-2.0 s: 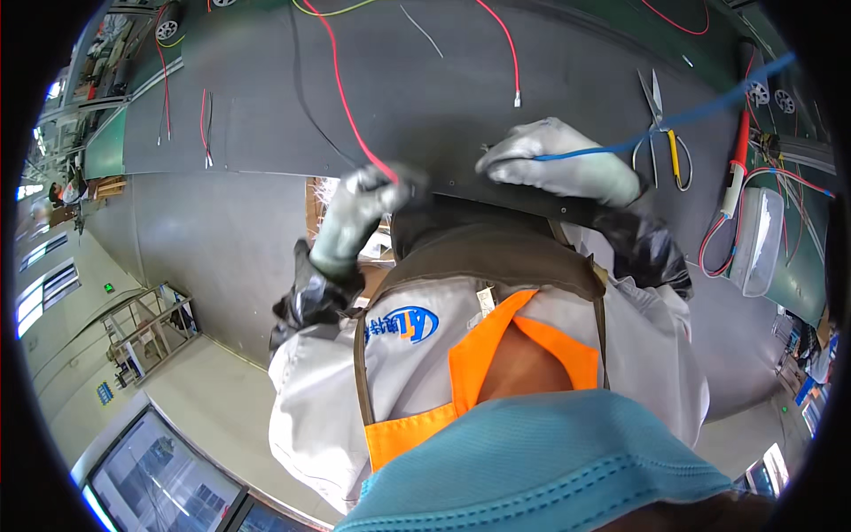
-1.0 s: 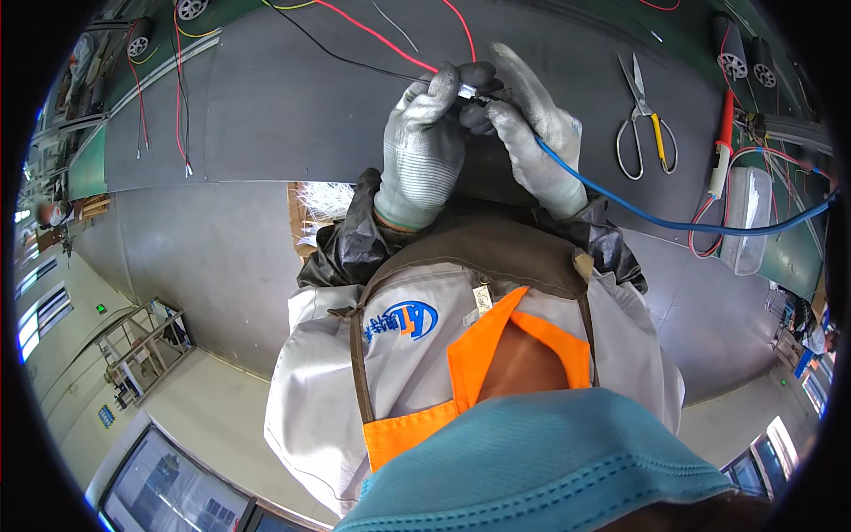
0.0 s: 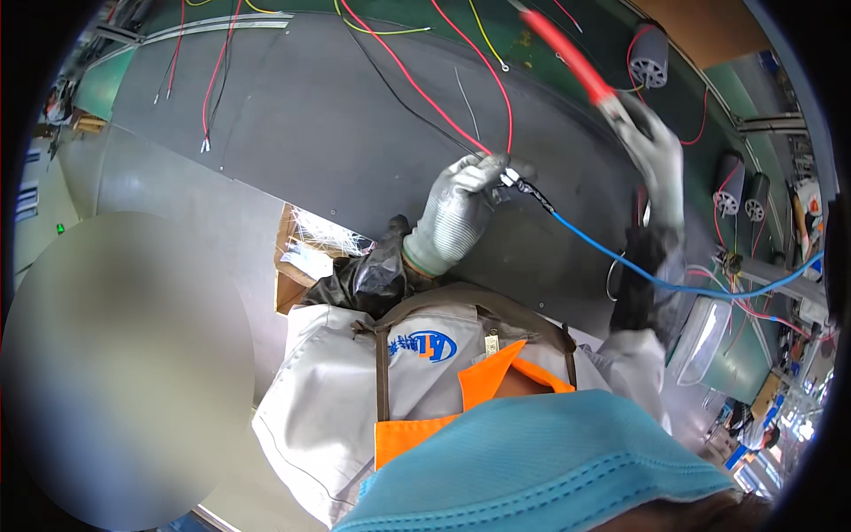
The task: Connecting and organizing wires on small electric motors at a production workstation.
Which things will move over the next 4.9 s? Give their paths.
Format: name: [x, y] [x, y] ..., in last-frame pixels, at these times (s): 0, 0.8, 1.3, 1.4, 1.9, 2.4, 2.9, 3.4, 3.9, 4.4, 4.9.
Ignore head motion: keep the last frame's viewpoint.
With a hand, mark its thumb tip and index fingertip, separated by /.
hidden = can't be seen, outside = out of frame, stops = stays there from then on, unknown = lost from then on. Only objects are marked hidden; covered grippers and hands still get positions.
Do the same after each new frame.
blue test cable with clip: [625, 262] [617, 266] [680, 174] [687, 161] hidden hidden hidden hidden hidden hidden [774, 251]
red and white test probe: [585, 73] [643, 173] [680, 278] stops
scissors with yellow grip: [622, 266] [622, 266] [622, 266] [622, 266] [622, 266] [622, 266] [622, 266] [622, 266] [573, 299] [658, 290] [658, 290]
red and black motor leads: [432, 106] [428, 101] [369, 91] [273, 97] [269, 71] stops
gray motor with red, black and yellow wires: hidden hidden hidden hidden hidden outside [504, 231] [480, 203] [442, 192] [439, 201] [465, 226]
left hand: [498, 162]/[517, 174] [480, 141]/[521, 166] [400, 144]/[403, 140] [280, 147]/[275, 149] outside outside [496, 242]/[463, 200] [501, 179]/[493, 164] [475, 142]/[447, 143] [468, 140]/[445, 142] [474, 171]/[463, 164]
right hand: [624, 124]/[626, 99] [681, 213]/[679, 184] [607, 258]/[568, 224] [645, 145]/[600, 123] [436, 199]/[419, 166] [546, 179]/[531, 159] [538, 223]/[566, 181] [413, 228]/[416, 218] [535, 300]/[543, 262] [686, 315]/[690, 318] [706, 302]/[710, 300]

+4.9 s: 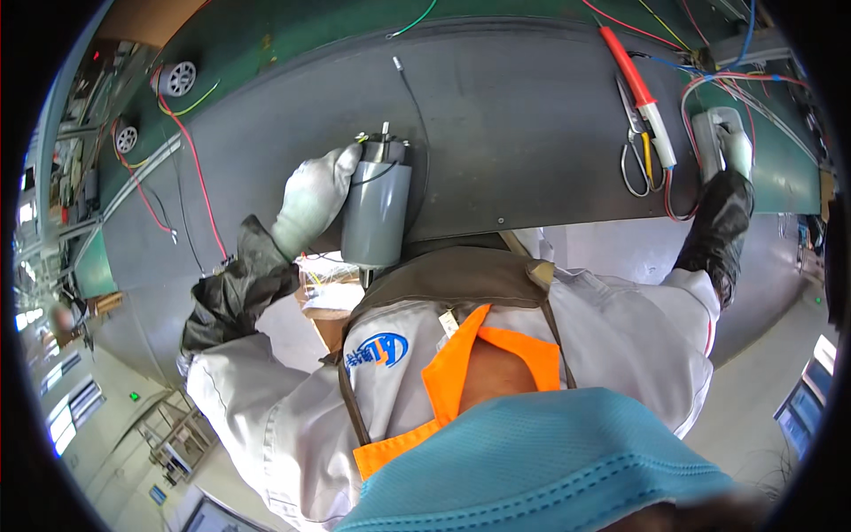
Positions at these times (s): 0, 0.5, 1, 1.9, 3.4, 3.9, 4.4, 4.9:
gray motor with red, black and yellow wires: [376, 206] [376, 214] [371, 217] [369, 217] [386, 229] [391, 234] [395, 226] [400, 219]
white zip tie: hidden hidden [396, 216] [352, 184] [382, 148] [389, 161] [411, 155] [410, 127]
white zip tie: hidden hidden [415, 214] hidden [447, 208] stops
white zip tie: hidden [604, 110] [554, 108] stops
left hand: [350, 156]/[349, 154] [361, 156]/[340, 188] [335, 177]/[357, 169] [328, 191]/[344, 179] [371, 166]/[372, 157] [382, 173]/[378, 161] [383, 181]/[367, 150] [403, 184]/[394, 173]
right hand: [718, 127]/[721, 123] [636, 103]/[632, 86] [402, 157]/[387, 152] [399, 201]/[370, 191] [398, 143]/[377, 120] [398, 155]/[374, 135] [424, 141]/[422, 135] [426, 92]/[410, 98]

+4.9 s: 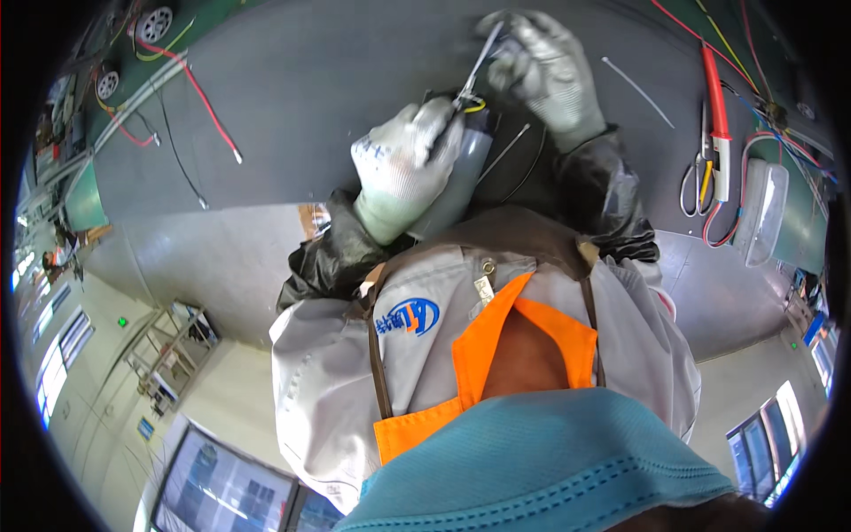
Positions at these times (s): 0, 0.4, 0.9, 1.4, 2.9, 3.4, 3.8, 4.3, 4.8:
blue test cable with clip: hidden hidden hidden hidden hidden hidden [808, 148] [633, 175] [622, 199]
scissors with yellow grip: [702, 157] [702, 157] [714, 164] [675, 201] [688, 142] stops
gray motor with red, black and yellow wires: [455, 166] [451, 162] [459, 179] [449, 175] [343, 60] outside stops
white zip tie: [481, 60] [478, 85] [485, 45] [454, 78] hidden hidden hidden hidden hidden
left hand: [458, 123]/[452, 109] [432, 136]/[437, 121] [469, 118]/[475, 81] [444, 37]/[462, 58] [368, 74]/[291, 51] [237, 25]/[228, 2] [300, 184]/[310, 145] [395, 103]/[413, 96] [439, 81]/[460, 68]
right hand: [508, 26]/[487, 27] [445, 46]/[436, 60] [695, 168]/[709, 153] [664, 229]/[688, 204] [366, 55]/[384, 47] [544, 112]/[532, 78] [744, 141]/[753, 136] [515, 162]/[504, 143] [501, 106]/[492, 54]

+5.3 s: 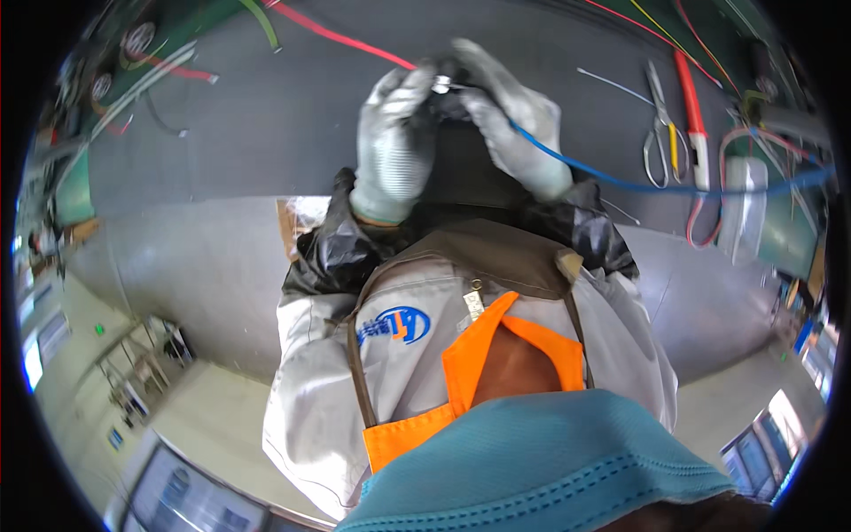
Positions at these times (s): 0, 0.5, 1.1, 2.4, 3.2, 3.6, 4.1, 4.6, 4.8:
blue test cable with clip: [592, 173] [541, 98] [578, 86] outside hidden hidden hidden hidden hidden
red and white test probe: [694, 120] [690, 112] outside [707, 156] stops
gray motor with green-yellow wire: outside outside hidden hidden outside [235, 123] [232, 116] stops
large gray motor with red, black and yellow wires: hidden hidden outside outside outside [490, 69] [477, 167] [441, 150] [441, 142]
left hand: [428, 91]/[435, 68] [356, 57]/[398, 46] [373, 63]/[415, 51] [190, 129]/[159, 153] [306, 21]/outside [288, 124]/[250, 69] [365, 144]/[384, 143] [396, 97]/[377, 130] [423, 70]/[377, 88]
right hand: [462, 94]/[459, 43] [691, 148]/[709, 133] outside [542, 14]/[528, 5] outside [505, 151]/[505, 86] [512, 196]/[493, 152] [363, 301]/[358, 285] [554, 225]/[533, 205]

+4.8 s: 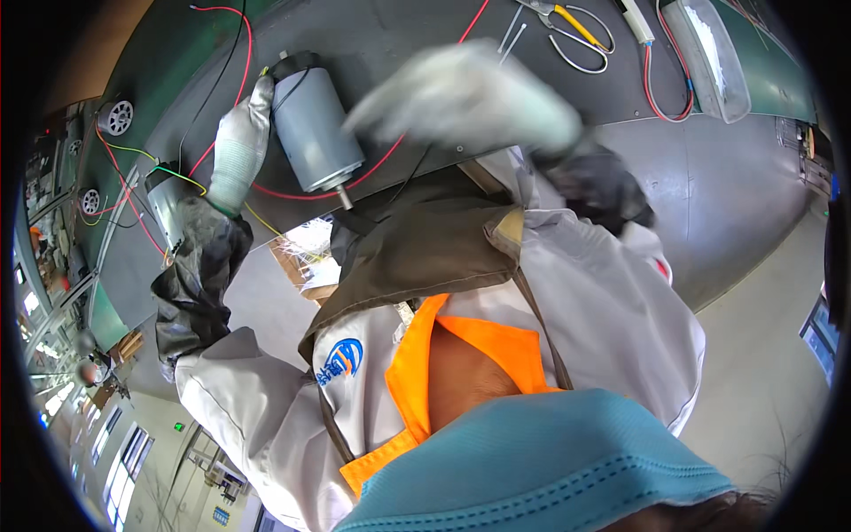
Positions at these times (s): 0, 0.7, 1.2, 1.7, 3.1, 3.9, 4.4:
scissors with yellow grip: [552, 11] [552, 11] [552, 11] [552, 11] [552, 11] [542, 20] [595, 77]
large gray motor with red, black and yellow wires: [314, 124] [331, 133] [312, 124] [325, 116] [353, 117] [352, 127] [344, 139]
white zip tie: [511, 29] outside [319, 111] [336, 58] [381, 41] [390, 9] [351, 40]
left hand: [271, 79]/[258, 113] [315, 80]/[296, 126] [285, 81]/[310, 112] [326, 79]/[327, 77] [362, 85]/[352, 72] [362, 110]/[350, 76] [295, 31]/[340, 5]
right hand: [394, 129]/[362, 124] [526, 10]/outside [365, 137]/[343, 125] [371, 49]/[352, 40] [397, 13]/[389, 14] [518, 5]/outside [596, 123]/[608, 81]

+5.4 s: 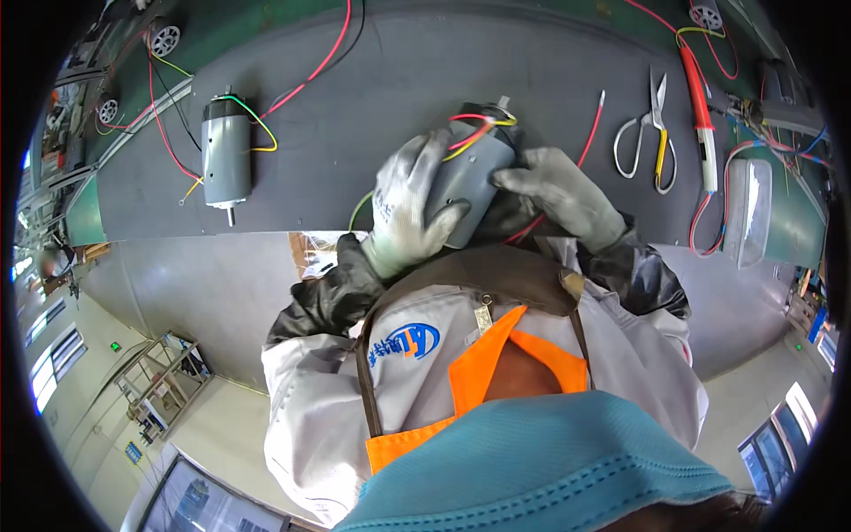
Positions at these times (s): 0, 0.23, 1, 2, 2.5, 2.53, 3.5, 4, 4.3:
blue test cable with clip: hidden hidden [774, 100] [664, 231] [653, 250] [653, 251] [623, 173] [649, 187] [643, 185]
red and white test probe: [699, 113] [699, 113] [699, 113] [699, 113] [699, 113] [699, 113] [695, 116] outside outside
large gray motor with red, black and yellow wires: [465, 180] [411, 10] hidden hidden hidden hidden outside stops
left hand: [455, 203]/[443, 131] outside [406, 234]/[415, 235] [489, 120]/[511, 106] [496, 126]/[515, 115] [496, 126]/[515, 115] [463, 125]/[475, 132] [470, 113]/[495, 108] [460, 111]/[483, 102]
right hand: [497, 166]/[497, 176] [414, 15]/[410, 15] [714, 110]/[703, 96] [568, 157]/[555, 102] [566, 162]/[560, 106] [564, 163]/[559, 107] [676, 139]/[695, 112] outside outside

